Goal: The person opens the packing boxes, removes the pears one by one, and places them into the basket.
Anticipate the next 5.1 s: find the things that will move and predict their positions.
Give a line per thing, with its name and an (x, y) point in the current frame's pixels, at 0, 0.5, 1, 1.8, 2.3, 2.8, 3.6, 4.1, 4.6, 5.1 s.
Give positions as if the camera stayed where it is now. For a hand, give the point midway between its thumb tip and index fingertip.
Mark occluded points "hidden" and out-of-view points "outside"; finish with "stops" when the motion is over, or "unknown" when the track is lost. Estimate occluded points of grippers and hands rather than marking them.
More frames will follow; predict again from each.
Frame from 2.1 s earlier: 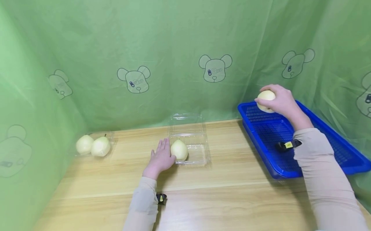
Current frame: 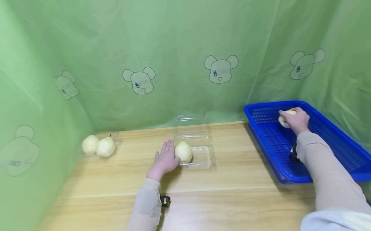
pale yellow pear: (288, 119) (286, 123) (282, 125) stops
right hand: (292, 112) (291, 116) (287, 117) unknown

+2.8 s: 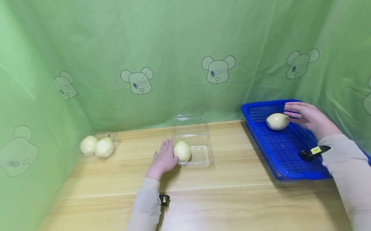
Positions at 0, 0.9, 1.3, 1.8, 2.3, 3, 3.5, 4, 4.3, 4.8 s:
right hand: (294, 105) (261, 109) (247, 111) (236, 116) (226, 121) (212, 128) (200, 136) (192, 143) (190, 144) (187, 145)

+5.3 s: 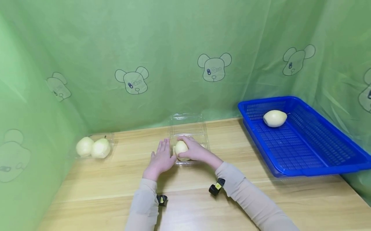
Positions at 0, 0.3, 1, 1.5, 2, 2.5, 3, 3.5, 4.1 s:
pale yellow pear: (182, 151) (184, 151) (184, 151) (185, 150) (186, 146) (190, 140) (194, 134) (199, 132) (215, 125)
right hand: (186, 147) (187, 149) (187, 150) (188, 149) (189, 145) (193, 139) (198, 133) (202, 131) (217, 124)

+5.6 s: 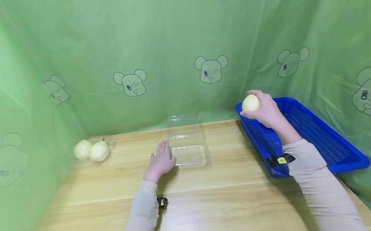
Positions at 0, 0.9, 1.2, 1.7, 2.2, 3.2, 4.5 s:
pale yellow pear: (252, 105) (270, 106) (274, 109) (277, 112) (281, 118) (286, 126) (287, 131)
right hand: (253, 103) (272, 102) (276, 105) (279, 108) (284, 113) (291, 121) (290, 126)

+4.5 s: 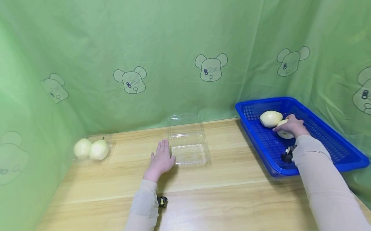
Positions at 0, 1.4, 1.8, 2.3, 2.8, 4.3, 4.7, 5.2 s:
right hand: (290, 124) (294, 119) (295, 116) (294, 112) (294, 109) (281, 100) (279, 97) (267, 100)

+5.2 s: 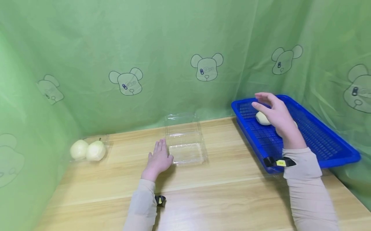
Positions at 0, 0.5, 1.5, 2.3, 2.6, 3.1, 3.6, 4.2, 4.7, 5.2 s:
clear plastic clamshell box: (184, 142) (184, 142) (184, 142) (184, 142) (184, 142) (184, 142) (185, 142) (196, 140) (206, 139) (212, 138)
right hand: (263, 98) (244, 101) (223, 112) (213, 124) (211, 129) (211, 136) (212, 144) (223, 148) (234, 149) (242, 148)

